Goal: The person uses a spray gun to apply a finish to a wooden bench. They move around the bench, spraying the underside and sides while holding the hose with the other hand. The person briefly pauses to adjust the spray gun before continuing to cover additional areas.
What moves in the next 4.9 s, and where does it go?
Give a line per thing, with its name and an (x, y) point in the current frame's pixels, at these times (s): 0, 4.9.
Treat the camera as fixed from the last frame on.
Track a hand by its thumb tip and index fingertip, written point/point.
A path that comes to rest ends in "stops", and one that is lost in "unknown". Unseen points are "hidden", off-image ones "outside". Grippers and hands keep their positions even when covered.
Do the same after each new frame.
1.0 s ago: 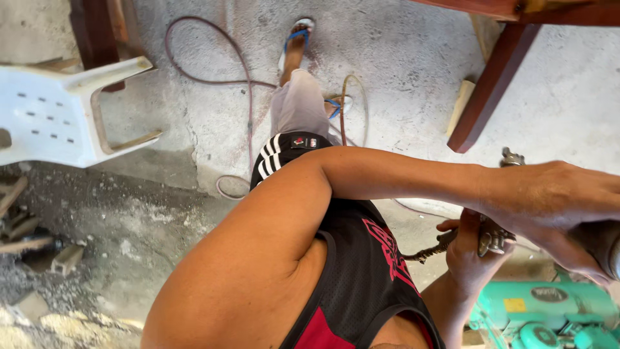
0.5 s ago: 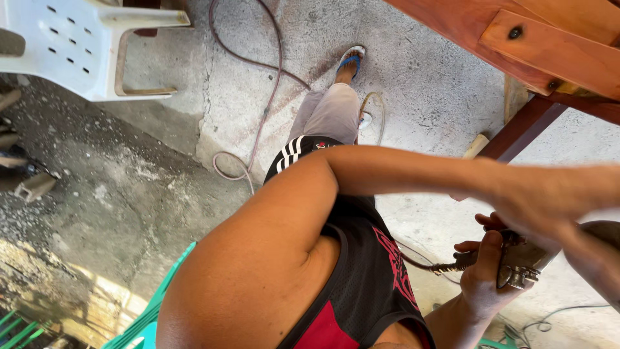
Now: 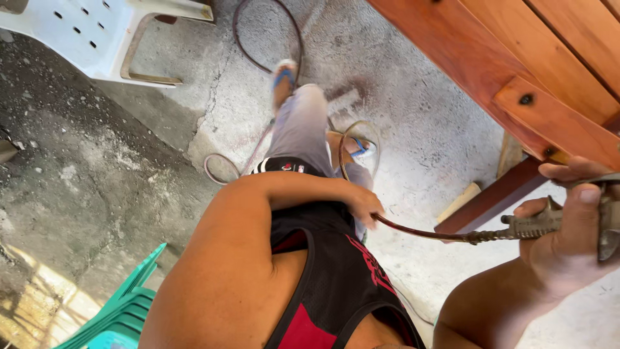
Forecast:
long reddish air hose: (387, 223) (237, 65)
left hand: (375, 235)/(376, 225) (224, 57)/(223, 48)

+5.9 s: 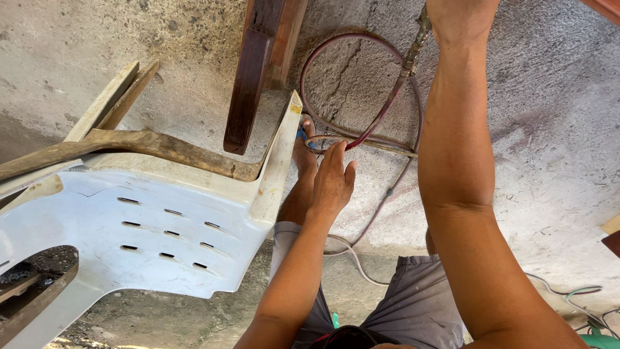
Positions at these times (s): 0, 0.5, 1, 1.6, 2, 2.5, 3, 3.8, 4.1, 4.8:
long reddish air hose: (355, 144) (356, 145) (354, 165) (421, 230) (538, 258) (571, 233) (583, 230) (481, 181) (545, 94) outside
left hand: (354, 162)/(342, 140) (355, 162)/(342, 141) (355, 169)/(346, 150) (427, 197)/(424, 187) (558, 237)/(548, 225) (582, 241)/(580, 219) (566, 223)/(573, 214) (444, 160)/(428, 158) (514, 73)/(509, 84) outside

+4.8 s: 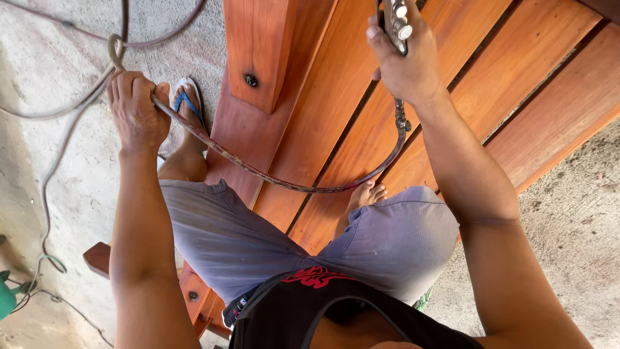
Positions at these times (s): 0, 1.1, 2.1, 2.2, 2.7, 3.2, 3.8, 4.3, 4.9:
metal spray gun with cup: (397, 21) (395, 18) (386, 35) (377, 39) (364, 35) (366, 32) (401, 37) (407, 45) (401, 100)
long reddish air hose: (167, 110) (174, 108) (172, 107) (173, 110) (163, 118) (164, 113) (174, 117) (178, 132) (177, 133)
left hand: (169, 74)/(154, 79) (176, 77)/(167, 85) (179, 78)/(168, 83) (179, 79)/(169, 86) (167, 87)/(159, 91) (169, 84)/(160, 87) (177, 89)/(171, 92) (177, 97)/(168, 98) (182, 99)/(172, 102)
right hand: (371, 31)/(379, 10) (369, 14)/(370, 15) (357, 22)/(359, 33) (351, 23)/(352, 33) (339, 21)/(334, 28) (343, 21)/(335, 25) (371, 33)/(375, 34) (377, 39)/(378, 33) (371, 29)/(365, 36)

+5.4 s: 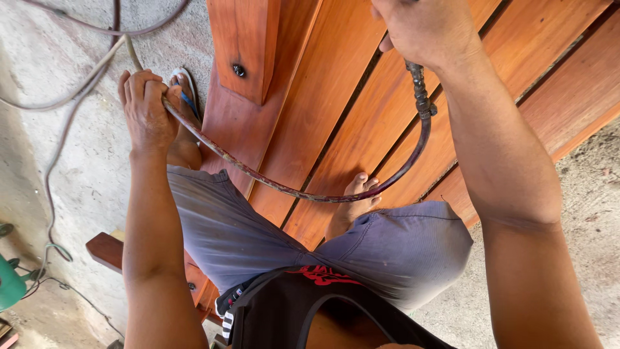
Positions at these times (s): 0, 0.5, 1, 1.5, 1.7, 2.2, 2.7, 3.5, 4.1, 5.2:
metal spray gun with cup: (415, 70) (379, 15) outside outside outside outside outside outside outside outside
long reddish air hose: (174, 111) (173, 113) (102, 92) outside outside outside outside outside outside outside
left hand: (179, 80)/(168, 84) (181, 78)/(168, 82) (111, 55)/(80, 63) outside outside outside outside outside outside outside
right hand: outside/(372, 5) (352, 1)/(351, 12) (372, 14)/outside outside outside outside outside outside outside outside

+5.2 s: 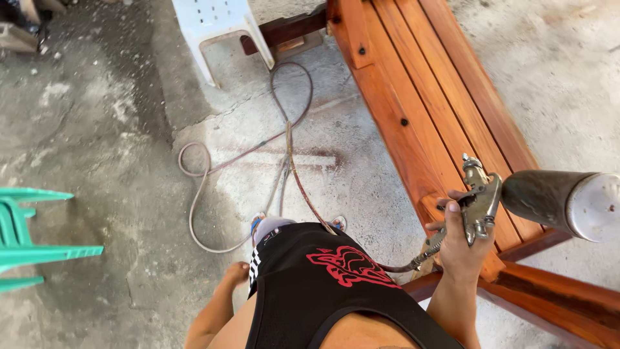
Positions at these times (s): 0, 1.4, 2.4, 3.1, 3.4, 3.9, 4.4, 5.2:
metal spray gun with cup: (499, 202) (195, 76) outside outside outside outside (105, 1) (121, 11)
left hand: (258, 255)/(256, 259) (193, 88)/(185, 63) outside outside outside outside (136, 7)/outside (132, 21)/(135, 19)
right hand: (454, 203)/(462, 191) (185, 114)/(177, 82) outside outside outside outside outside (242, 18)/(258, 11)

